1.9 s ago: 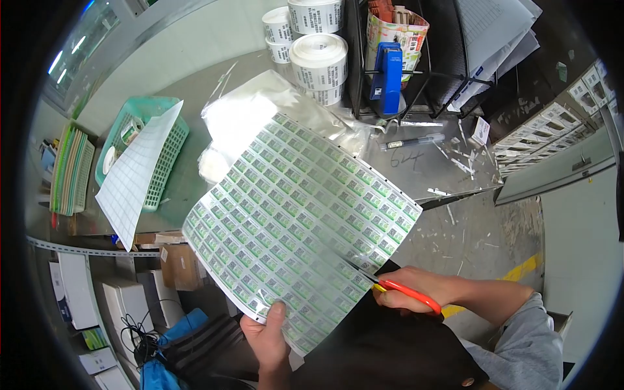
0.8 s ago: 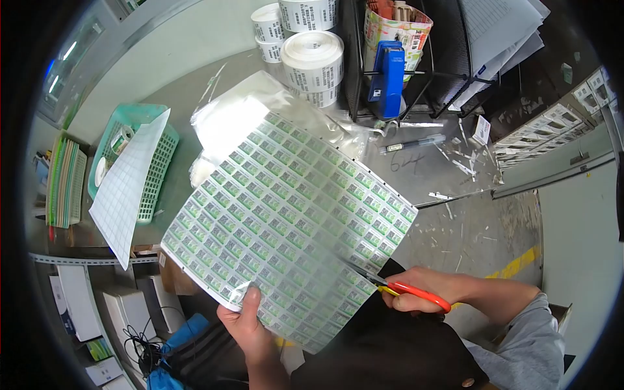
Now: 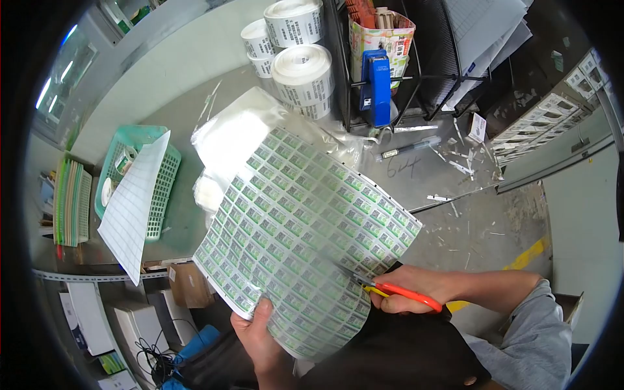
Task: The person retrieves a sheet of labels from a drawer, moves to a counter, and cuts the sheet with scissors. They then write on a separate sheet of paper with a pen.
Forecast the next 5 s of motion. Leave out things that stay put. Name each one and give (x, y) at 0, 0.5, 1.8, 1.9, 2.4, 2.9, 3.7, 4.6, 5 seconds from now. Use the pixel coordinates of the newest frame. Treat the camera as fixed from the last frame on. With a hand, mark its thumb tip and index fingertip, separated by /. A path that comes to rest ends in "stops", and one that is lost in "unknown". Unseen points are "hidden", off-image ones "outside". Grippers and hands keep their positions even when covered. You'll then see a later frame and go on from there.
green printed label sheet: (302, 244) (301, 244) (285, 243) (286, 243) (274, 246) (258, 246) (257, 241) (254, 241) (251, 248)
red and yellow scissors: (387, 289) (386, 288) (371, 286) (370, 285) (365, 287) (358, 287) (354, 276) (342, 264) (338, 260)
left hand: (265, 301)/(261, 285) (266, 302)/(259, 286) (273, 314)/(259, 296) (272, 313)/(258, 295) (271, 318)/(262, 301) (263, 326)/(249, 306) (264, 324)/(249, 302) (269, 324)/(256, 302) (270, 323)/(256, 302)
right hand: (378, 305)/(389, 305) (377, 300)/(392, 302) (359, 298)/(372, 300) (360, 298)/(375, 301) (351, 303)/(363, 301) (350, 302)/(367, 307) (352, 295)/(352, 303) (334, 282)/(347, 294) (336, 268)/(336, 290)

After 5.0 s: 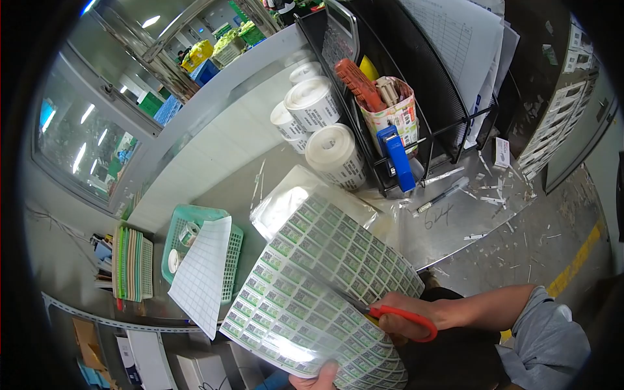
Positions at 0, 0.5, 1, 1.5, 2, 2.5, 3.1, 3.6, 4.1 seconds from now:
green printed label sheet: (314, 307) (312, 311) (313, 318) (317, 320) (324, 322) (328, 319) (328, 302) (347, 314) (390, 303)
red and yellow scissors: (380, 312) (375, 308) (368, 303) (368, 297) (363, 289) (356, 278) (347, 254) (341, 250) (341, 234)
left hand: (331, 363)/(319, 347) (332, 365)/(319, 347) (333, 364)/(321, 348) (333, 363)/(322, 348) (337, 362)/(326, 348) (338, 353)/(329, 340) (330, 329)/(323, 317) (341, 339)/(338, 324) (381, 323)/(380, 309)
right hand: (376, 320)/(382, 334) (365, 323)/(371, 328) (358, 318)/(372, 318) (359, 311)/(374, 314) (356, 304)/(367, 308) (343, 283)/(363, 295) (327, 251)/(325, 271) (328, 239)/(335, 266) (345, 236)/(337, 253)

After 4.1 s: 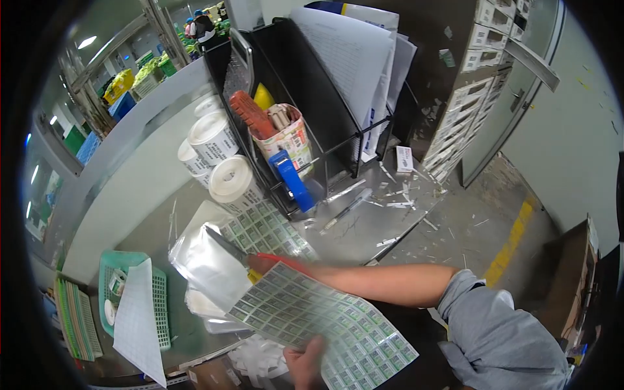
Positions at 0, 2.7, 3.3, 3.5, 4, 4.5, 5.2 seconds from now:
green printed label sheet: (320, 320) (275, 279) (314, 310) (316, 298) (306, 334) (350, 311) (275, 370)
red and yellow scissors: (253, 261) (400, 199) stops
black pen: (346, 211) (346, 211) (346, 211) (346, 211) hidden hidden (282, 270)
white cardboard drawer: (532, 63) (526, 62) (514, 49) (511, 49) (522, 49) hidden hidden
left hand: (317, 340)/(311, 327) (345, 326)/(329, 312) (306, 337)/(291, 315) (310, 326)/(292, 306) (315, 354)/(300, 332) (358, 343)/(340, 322) outside/(284, 364)
right hand: (254, 261)/(251, 280) (563, 71)/(562, 70) (539, 46)/(534, 45) (539, 43)/(526, 39) (355, 218)/(346, 213) (334, 319)/(318, 305) (274, 232)/(265, 237)

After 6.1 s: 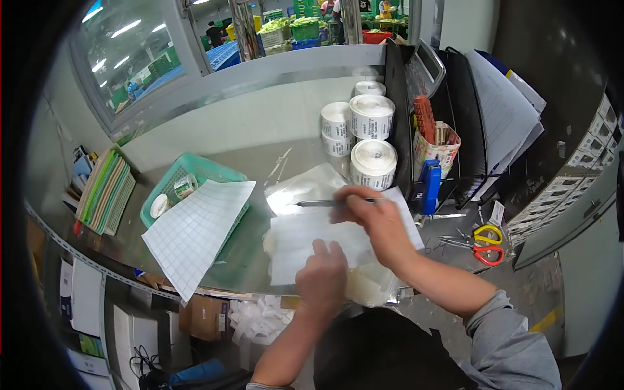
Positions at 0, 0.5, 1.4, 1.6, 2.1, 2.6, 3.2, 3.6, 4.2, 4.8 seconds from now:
green printed label sheet: (336, 239) (333, 241) (324, 242) (324, 244) (324, 244) (325, 243) (327, 242) stops
black pen: (336, 203) (338, 223) (346, 226) (347, 227) (347, 231) (347, 231) (353, 223) (356, 222) stops
left hand: (332, 260)/(332, 259) (346, 276)/(338, 261) stops
right hand: (357, 201)/(345, 199) (337, 222)/(331, 222) (336, 232)/(339, 232) (336, 233)/(338, 234) (337, 235)/(338, 233) (338, 236)/(339, 235) (343, 226)/(345, 224) (344, 227)/(345, 226) (347, 228)/(349, 228) (350, 226)/(352, 226)

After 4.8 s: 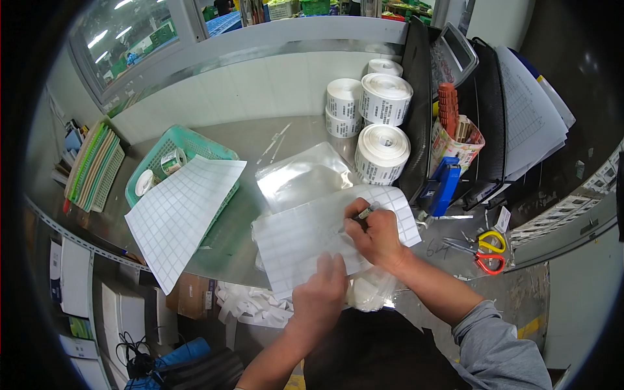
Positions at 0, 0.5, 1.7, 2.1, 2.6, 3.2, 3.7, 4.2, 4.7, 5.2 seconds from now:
green printed label sheet: (329, 238) (321, 238) (139, 143) (176, 205) stops
black pen: (361, 215) (370, 208) (404, 61) (368, 250) (330, 197) (323, 210) (325, 210) (329, 209) (331, 204) (332, 204)
large white gridded sheet: (179, 216) (179, 216) (228, 1) (310, 221) (309, 232) (309, 230) stops
left hand: (341, 279)/(337, 259) (340, 276)/(334, 259) (118, 221)/(111, 205) (180, 240)/(180, 233) (265, 271)/(259, 272) (266, 264)/(271, 263) stops
right hand: (351, 221)/(353, 222) (350, 208)/(343, 200) (349, 25)/outside (373, 258)/(359, 256) (320, 220)/(311, 208) (314, 218)/(317, 214) (316, 221)/(318, 218) (320, 222)/(322, 221) (323, 214)/(324, 213) (323, 214)/(326, 213)

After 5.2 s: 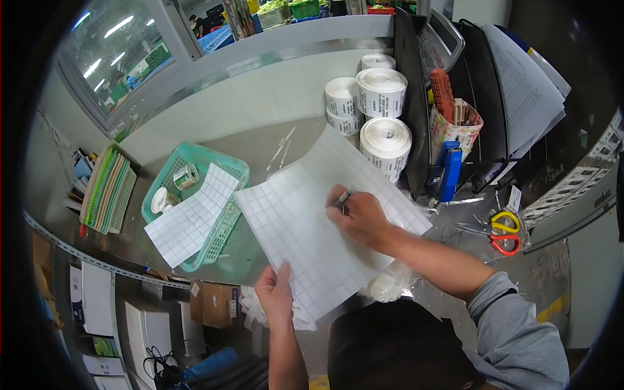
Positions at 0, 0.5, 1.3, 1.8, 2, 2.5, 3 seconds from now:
black pen: (341, 200) (342, 201) (346, 199) (441, 200) (433, 203) (452, 193) (397, 339)
large white gridded sheet: (325, 223) (325, 223) (325, 224) (184, 197) (162, 185) (184, 214) (184, 214)
left hand: (286, 265)/(290, 265) (286, 265)/(289, 264) (286, 265)/(290, 263) (166, 264)/(163, 256) (136, 236)/(139, 232) (134, 240)/(133, 243) (310, 298)/(342, 300)
right hand: (334, 211)/(336, 209) (337, 212)/(340, 212) (341, 210)/(342, 210) (406, 202)/(408, 191) (401, 209)/(402, 202) (424, 198)/(421, 189) (378, 350)/(360, 321)

